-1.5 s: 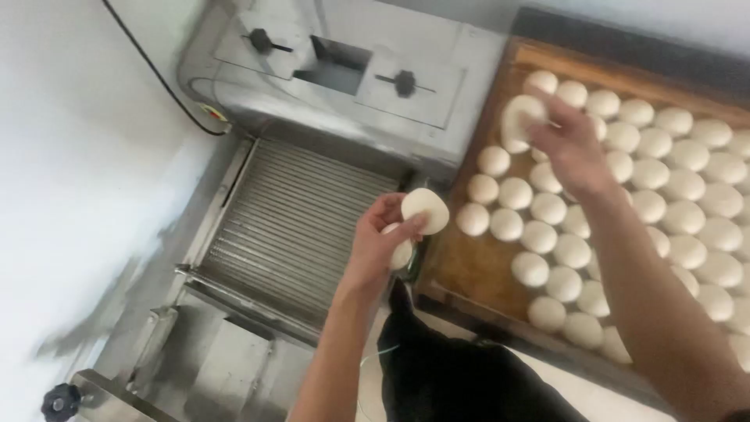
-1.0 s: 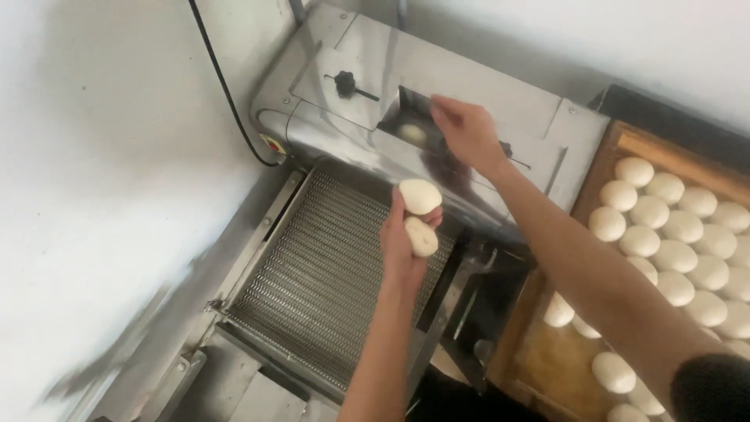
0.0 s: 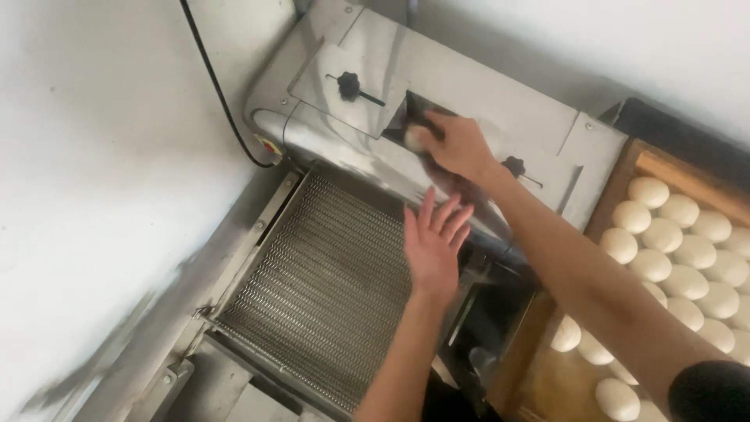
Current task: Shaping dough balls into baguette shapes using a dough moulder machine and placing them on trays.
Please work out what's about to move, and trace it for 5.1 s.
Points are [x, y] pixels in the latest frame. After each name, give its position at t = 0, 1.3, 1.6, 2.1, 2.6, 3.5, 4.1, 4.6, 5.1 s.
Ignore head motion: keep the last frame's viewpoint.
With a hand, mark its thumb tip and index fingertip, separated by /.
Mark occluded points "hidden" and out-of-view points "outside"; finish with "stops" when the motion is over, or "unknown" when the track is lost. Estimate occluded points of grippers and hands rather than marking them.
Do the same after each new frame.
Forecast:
shaped dough log: hidden [183, 418] outside outside outside outside stops
shaped dough log: hidden hidden hidden hidden hidden [239, 372] outside outside outside
left hand: [401, 206]/[430, 187] outside outside outside outside outside outside outside outside
right hand: [418, 133]/[424, 117] [196, 397]/[208, 370] [194, 421]/[203, 387] outside outside [244, 377]/[260, 349] outside outside outside

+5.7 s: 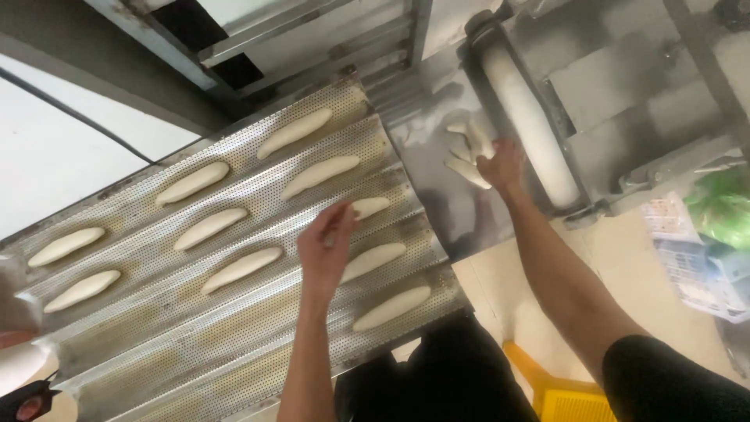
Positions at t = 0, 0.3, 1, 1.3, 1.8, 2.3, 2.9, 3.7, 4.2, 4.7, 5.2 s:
shaped dough log: [482, 141] [467, 155] [82, 331] [89, 335] stops
shaped dough log: hidden hidden hidden hidden [472, 144] [486, 140] [154, 379] [112, 388] stops
shaped dough log: hidden hidden hidden hidden hidden hidden hidden [425, 216] [468, 164] [405, 222] [197, 409]
left hand: [352, 213]/[352, 200] [394, 213]/[395, 199] [80, 309]/[90, 301] [76, 318]/[67, 317] [126, 305]/[132, 295] [400, 213]/[401, 199] [164, 350]/[165, 335] [114, 361]/[105, 355] [360, 271]/[361, 259] [353, 221]/[373, 202] [203, 385]/[209, 360]
right hand: [483, 157]/[495, 142] [459, 163]/[466, 135] [120, 315]/[96, 317] [142, 310]/[125, 307] [487, 142]/[494, 134] [483, 149]/[492, 130] [193, 360]/[177, 349] [347, 201]/[348, 185] [469, 172]/[483, 163] [448, 190]/[431, 196] [232, 379]/[223, 357]

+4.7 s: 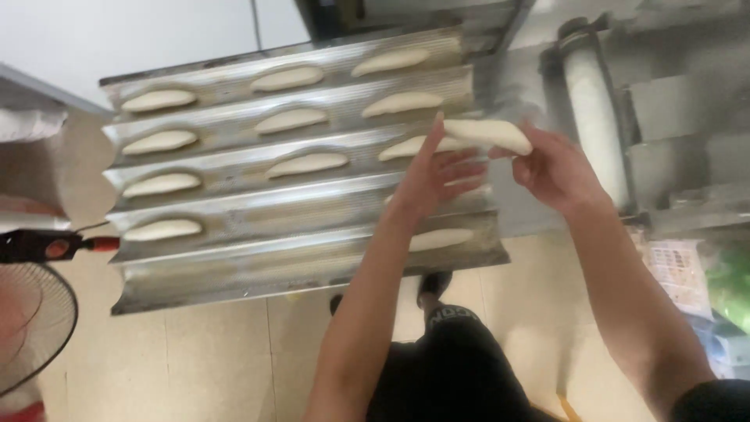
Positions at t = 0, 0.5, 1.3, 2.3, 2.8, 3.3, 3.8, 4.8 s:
shaped dough log: [487, 134] [237, 264] [173, 268] [173, 268] [173, 268] [173, 268] [173, 268] hidden
shaped dough log: hidden hidden hidden [547, 154] [363, 247] [314, 206] [309, 209] hidden
left hand: [440, 119]/[446, 132] [242, 253]/[248, 240] [158, 239]/[154, 237] [486, 182]/[482, 168] [355, 237]/[360, 228] [304, 196]/[297, 192] [390, 209]/[392, 201] outside
right hand: [531, 122]/[508, 131] [271, 254]/[266, 236] [258, 224]/[245, 212] [578, 152]/[554, 159] [385, 248]/[380, 225] [339, 202]/[341, 192] [496, 187]/[489, 172] outside

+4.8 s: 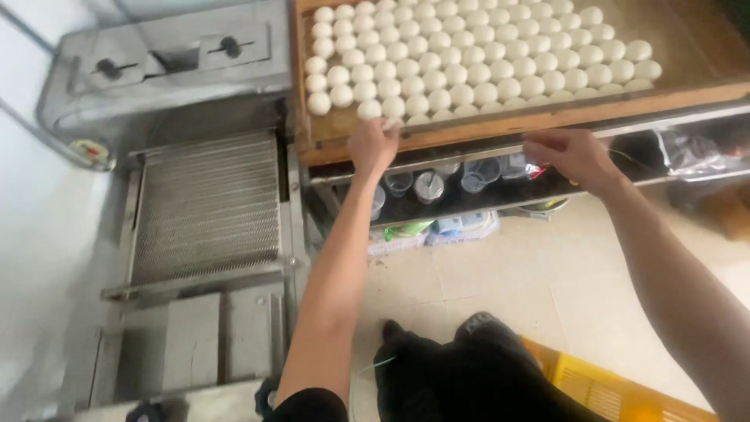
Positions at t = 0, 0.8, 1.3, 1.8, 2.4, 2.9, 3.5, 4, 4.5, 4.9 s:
round dough ball: [369, 110] [350, 131] [344, 174] [224, 232] [220, 198] [196, 151] hidden hidden hidden hidden
round dough ball: [394, 108] [394, 108] [347, 144] [192, 193] [164, 150] hidden hidden hidden hidden hidden
round dough ball: hidden [647, 115] [452, 85] [201, 156] hidden hidden hidden hidden hidden hidden
round dough ball: [319, 103] [319, 103] [319, 103] [319, 103] [319, 103] [319, 103] [319, 103] [313, 142] [306, 156] [223, 192]
round dough ball: [341, 96] [341, 96] [341, 96] [341, 96] [341, 96] [341, 96] [341, 96] [341, 96] [315, 149] [227, 172]
round dough ball: hidden hidden hidden hidden hidden hidden hidden [618, 144] [521, 83] [231, 118]
left hand: [399, 126]/[388, 125] [339, 121]/[335, 124] [368, 168]/[352, 166] [210, 208]/[218, 207] [177, 199]/[209, 178] [165, 182]/[194, 172] [338, 177]/[329, 161] [317, 166]/[297, 155] [331, 158]/[320, 163] [227, 177]/[233, 181]
right hand: [524, 152]/[528, 140] [605, 96]/[606, 81] [447, 95]/[447, 86] [202, 161]/[195, 147] [180, 161]/[182, 151] [189, 161]/[194, 144] [426, 78]/[434, 74] [604, 118]/[622, 120] [496, 97]/[500, 93] [237, 127]/[229, 100]

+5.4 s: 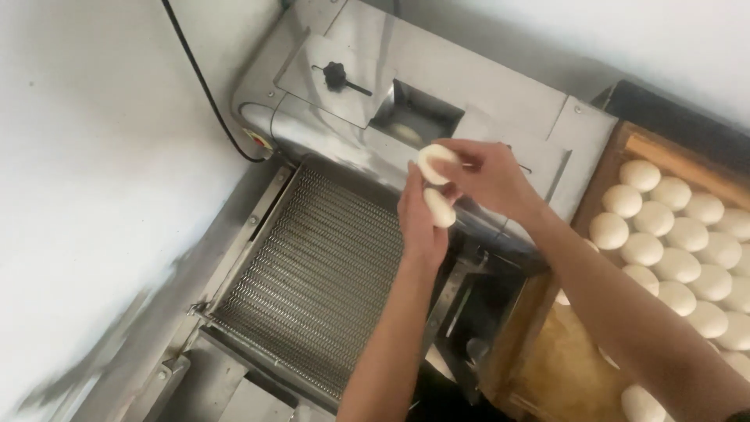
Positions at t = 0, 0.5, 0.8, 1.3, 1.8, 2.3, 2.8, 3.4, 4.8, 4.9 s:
round dough ball: [439, 207] [426, 203] [432, 136] hidden hidden hidden hidden hidden hidden hidden
round dough ball: [437, 163] [404, 148] hidden hidden hidden hidden hidden hidden hidden hidden
shaped dough log: hidden hidden hidden hidden hidden [196, 359] outside outside hidden hidden
left hand: [411, 162]/[428, 159] [376, 193]/[410, 166] [405, 198]/[409, 177] [315, 285]/[324, 263] outside outside outside outside outside outside
right hand: [432, 163]/[433, 136] [430, 180]/[427, 161] [423, 152]/[428, 118] [579, 144]/[572, 122] [290, 416]/[276, 389] [205, 366]/[218, 349] outside outside outside outside

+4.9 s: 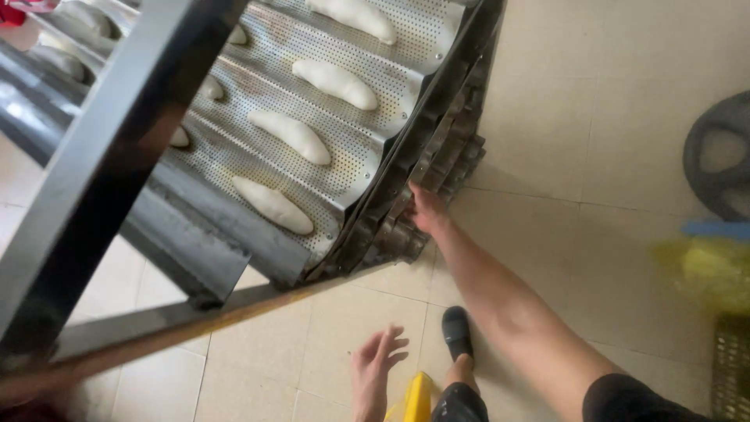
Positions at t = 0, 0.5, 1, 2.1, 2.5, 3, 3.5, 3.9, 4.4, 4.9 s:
perforated metal baguette tray: [428, 176] [426, 208] [547, 267] outside stops
left hand: [388, 331]/[397, 331] [336, 245]/[342, 253] [425, 215]/[428, 217] outside outside outside outside outside outside outside
right hand: [409, 206]/[407, 188] [520, 256]/[506, 260] outside outside outside outside outside outside outside outside

